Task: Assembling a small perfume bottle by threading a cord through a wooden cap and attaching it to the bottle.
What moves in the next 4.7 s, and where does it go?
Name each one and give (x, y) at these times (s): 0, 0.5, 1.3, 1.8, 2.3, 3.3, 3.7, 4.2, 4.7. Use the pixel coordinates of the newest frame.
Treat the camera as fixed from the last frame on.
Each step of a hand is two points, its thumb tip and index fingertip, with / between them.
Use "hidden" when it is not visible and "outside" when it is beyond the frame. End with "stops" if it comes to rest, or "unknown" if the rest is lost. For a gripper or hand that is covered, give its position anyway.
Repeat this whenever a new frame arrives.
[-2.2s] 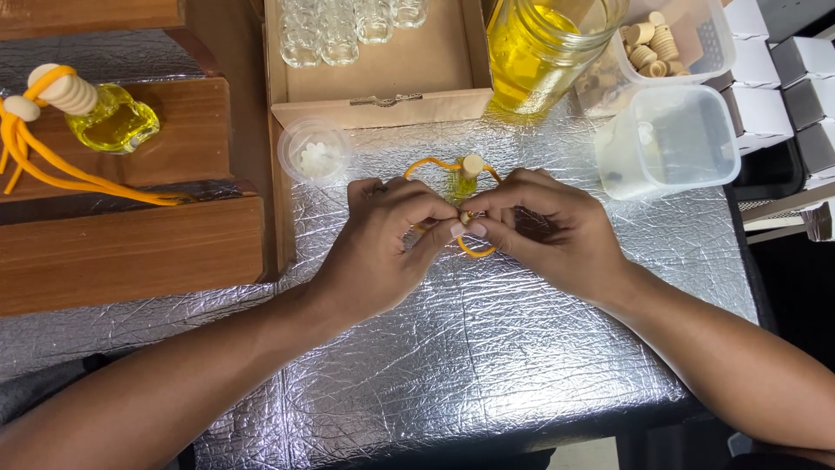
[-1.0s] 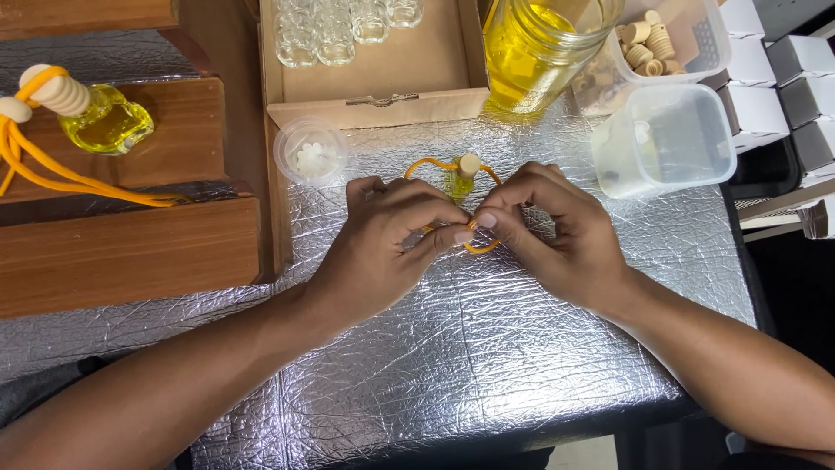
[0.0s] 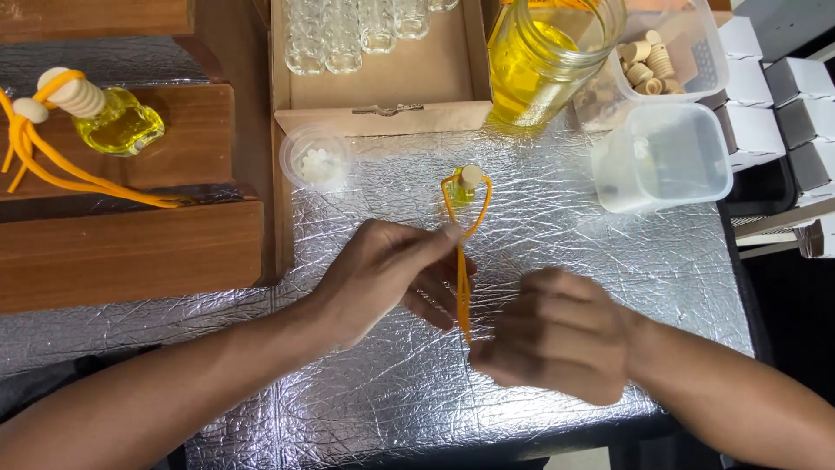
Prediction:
small yellow perfume bottle with wooden cap: (463, 185) (463, 185) (463, 185) (463, 185) (463, 185) (462, 183) (464, 184) (468, 180) (470, 216)
orange cord: (462, 268) (469, 277) (475, 269) (478, 269) (476, 268) (475, 277) (480, 274) (475, 271) (442, 298)
small wooden bead: (461, 238) (467, 245) (473, 227) (476, 199) (472, 199) (475, 189) (477, 192) (477, 191) (461, 220)
left hand: (458, 242)/(471, 273) (468, 264)/(479, 279) (466, 298)/(473, 308) (458, 307)/(469, 318) (467, 299)/(471, 314) (453, 321)/(455, 337) (464, 306)/(464, 328) (442, 229)/(458, 207) (453, 236)/(456, 209)
right hand: (483, 355)/(473, 362) (489, 222)/(486, 258) (479, 232)/(468, 238) (483, 203)/(475, 215) (477, 209)/(473, 232) (475, 197)/(466, 210) (475, 201)/(462, 223) (503, 193)/(495, 159) (459, 242)/(489, 198)

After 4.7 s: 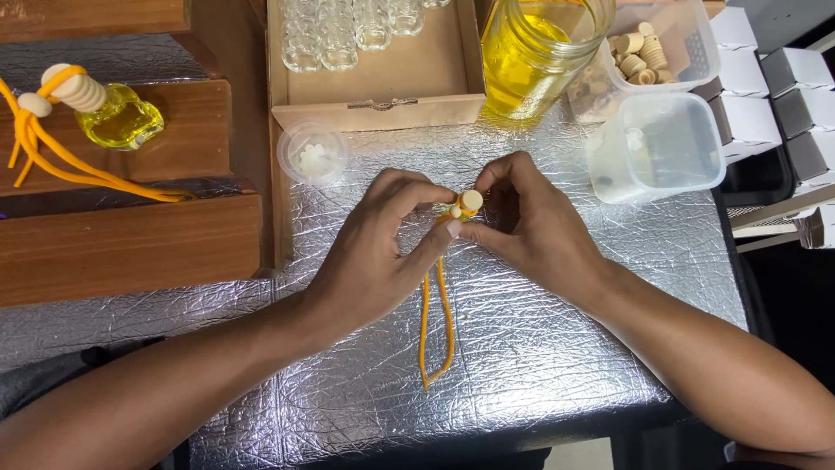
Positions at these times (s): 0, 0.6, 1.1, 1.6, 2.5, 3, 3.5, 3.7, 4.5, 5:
small yellow perfume bottle with wooden cap: (465, 208) (456, 208) (454, 206) (456, 205) (461, 204) (467, 190) (462, 196) stops
orange cord: (436, 287) (416, 275) (390, 280) (396, 210) (399, 218) (444, 186) (411, 203) (406, 209) (441, 206) (447, 204)
small wooden bead: (455, 211) (444, 201) (441, 203) (446, 200) (450, 201) (458, 186) (452, 196) stops
left hand: (446, 227)/(449, 200) (430, 201)/(437, 199) (425, 213)/(429, 212) (440, 213)/(437, 213) (432, 218)/(437, 214) (428, 224)/(451, 215) (435, 208)/(443, 200) (441, 214)/(438, 208) (443, 204)/(442, 206) (440, 205)/(438, 209)
right hand: (454, 234)/(483, 190) (464, 217)/(452, 189) (465, 212)/(454, 190) (466, 211)/(455, 190) (466, 221)/(463, 202) (471, 206)/(466, 184) (463, 210)/(454, 186) stops

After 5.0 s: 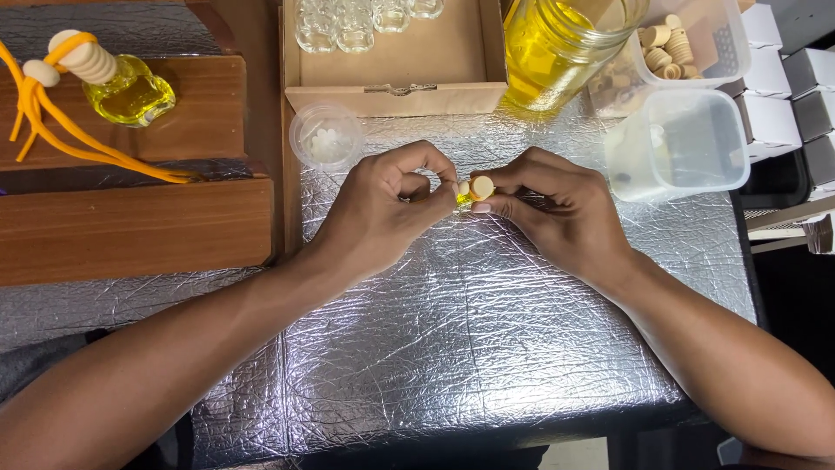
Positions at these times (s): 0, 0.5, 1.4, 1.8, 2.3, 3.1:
small yellow perfume bottle with wooden cap: (475, 193) (474, 196) (476, 176) (472, 162) (471, 150) (464, 119)
orange cord: (467, 197) (468, 199) (410, 176) (374, 176) (372, 171) (379, 144)
small wooden bead: (465, 188) (462, 192) (469, 166) (466, 147) (462, 137) (452, 103)
left hand: (459, 198)/(457, 202) (453, 202)/(455, 208) (428, 194)/(447, 173) (451, 224)/(467, 204) (449, 228)/(458, 215) (456, 209)/(459, 136)
right hand: (476, 205)/(474, 183) (474, 204)/(471, 186) (481, 189)/(483, 161) (488, 183)/(487, 146) (488, 171)/(482, 132) (491, 168)/(483, 129)

